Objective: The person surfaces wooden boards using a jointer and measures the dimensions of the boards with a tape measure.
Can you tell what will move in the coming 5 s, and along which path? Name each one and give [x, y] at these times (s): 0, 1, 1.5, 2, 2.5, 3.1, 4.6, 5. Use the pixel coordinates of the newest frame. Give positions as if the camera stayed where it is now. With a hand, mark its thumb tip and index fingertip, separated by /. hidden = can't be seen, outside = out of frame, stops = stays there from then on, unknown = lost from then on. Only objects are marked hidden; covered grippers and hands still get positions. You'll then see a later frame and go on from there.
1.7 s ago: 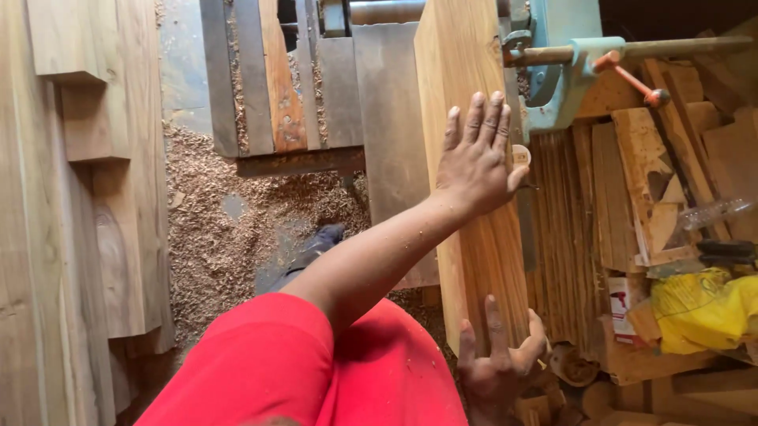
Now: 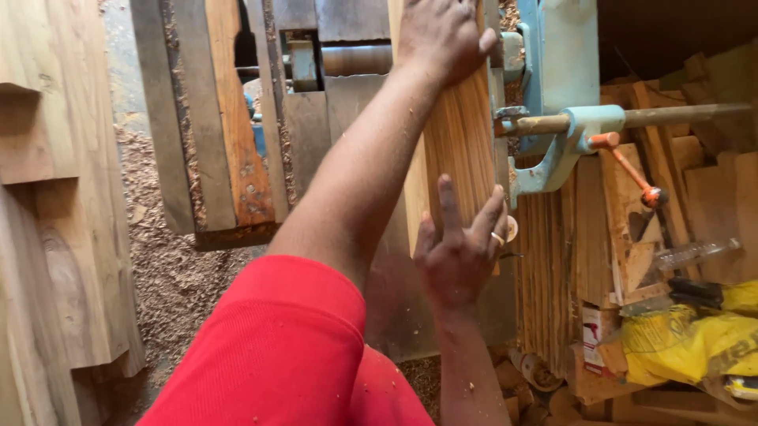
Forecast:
thick wooden board: [448, 83] outside outside outside [261, 5] [254, 169] [460, 318] [454, 297]
right hand: [427, 215]/[446, 176] [435, 23]/outside outside outside [310, 39]/[313, 8] [305, 121]/[319, 72] outside outside

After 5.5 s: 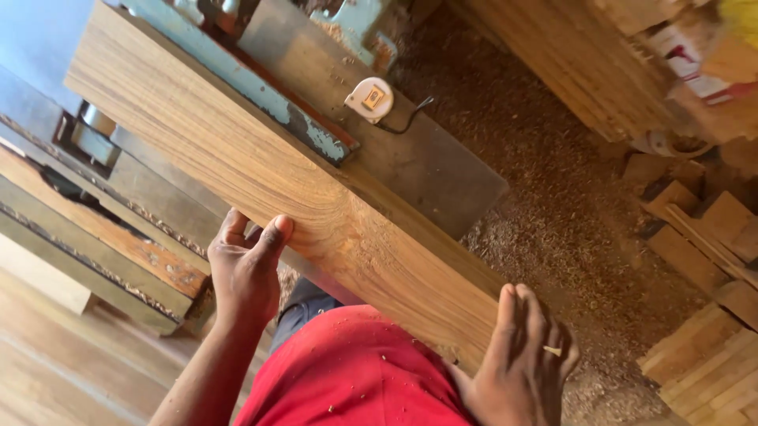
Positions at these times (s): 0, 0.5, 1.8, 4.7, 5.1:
thick wooden board: [310, 213] [300, 208] [349, 162] outside outside
left hand: [281, 220]/[273, 193] [254, 223]/[253, 220] [377, 146]/[344, 111] unknown
right hand: [454, 360]/[514, 288] [451, 333]/[505, 294] [479, 305]/[527, 249] outside [37, 125]/outside

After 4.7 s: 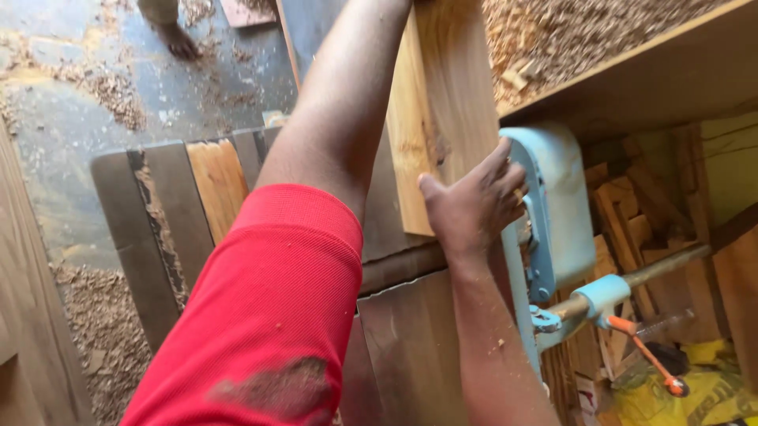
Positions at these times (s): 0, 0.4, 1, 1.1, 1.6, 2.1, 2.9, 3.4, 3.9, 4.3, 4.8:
thick wooden board: [448, 71] [374, 127] [335, 274] [331, 286] [322, 401] [321, 411] outside outside [348, 425] [343, 424] [332, 412]
white and blue tape measure: [553, 384] [553, 384] [553, 384] [553, 376] [552, 343] [561, 390] outside outside outside outside [481, 349]
right hand: [422, 180]/[512, 139] [309, 287]/[380, 214] [568, 384]/[575, 363] [554, 369]/[553, 349] [530, 334]/[537, 321] [548, 368]/[563, 362] outside outside outside [494, 406]/[495, 409] [457, 323]/[454, 322]

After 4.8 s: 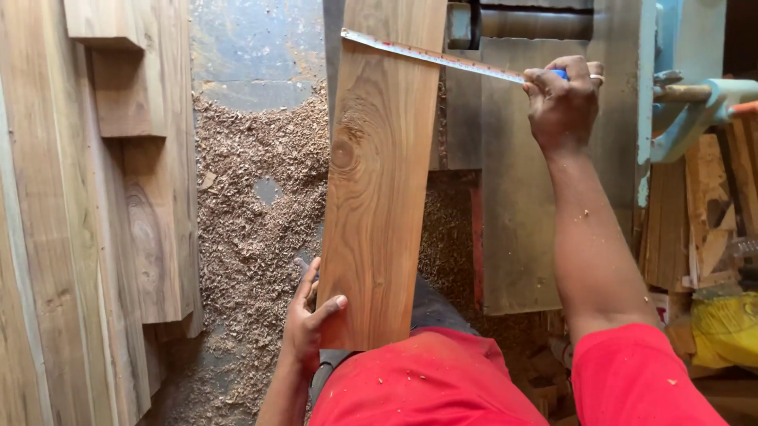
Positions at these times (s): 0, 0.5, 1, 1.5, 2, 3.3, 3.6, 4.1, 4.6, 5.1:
thick wooden board: [381, 148] [377, 154] [375, 169] [371, 191] [369, 198] [379, 197] [373, 207] [372, 208] [368, 203] [364, 206]
white and blue tape measure: [557, 77] [546, 71] [521, 136] [506, 306] [508, 293] [499, 290] [490, 289] [487, 284] [479, 281] [476, 280]
left hand: [343, 300]/[319, 259] [344, 301]/[319, 261] [309, 294]/[322, 275] [302, 262]/[308, 271] [312, 267]/[310, 279] [314, 257]/[324, 248] [304, 259]/[316, 252] [303, 257]/[315, 250] [300, 255]/[311, 247] [297, 253]/[308, 245]
right hand: [528, 88]/[528, 77] [520, 82]/[520, 73] [501, 145]/[501, 143] [492, 303]/[491, 292] [491, 288]/[489, 281] [491, 282]/[486, 279] [481, 284]/[477, 278] [477, 278]/[475, 273] [481, 276]/[475, 274] [475, 272]/[471, 267]

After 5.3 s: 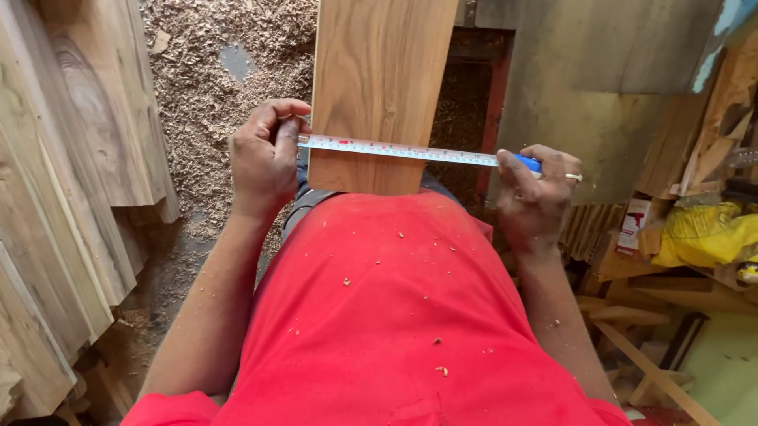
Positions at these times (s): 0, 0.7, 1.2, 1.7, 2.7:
thick wooden board: [383, 59] outside outside outside [285, 22]
white and blue tape measure: [528, 166] [675, 200] [670, 156] [708, 189] [708, 189]
left hand: [289, 118]/[305, 111] [343, 146]/[310, 102] [347, 119]/[308, 91] [350, 103]/[322, 77] [135, 179]/[157, 164]
right hand: [502, 163]/[501, 156] [639, 188]/[653, 175] [658, 139]/[668, 136] [493, 142]/[505, 115] outside

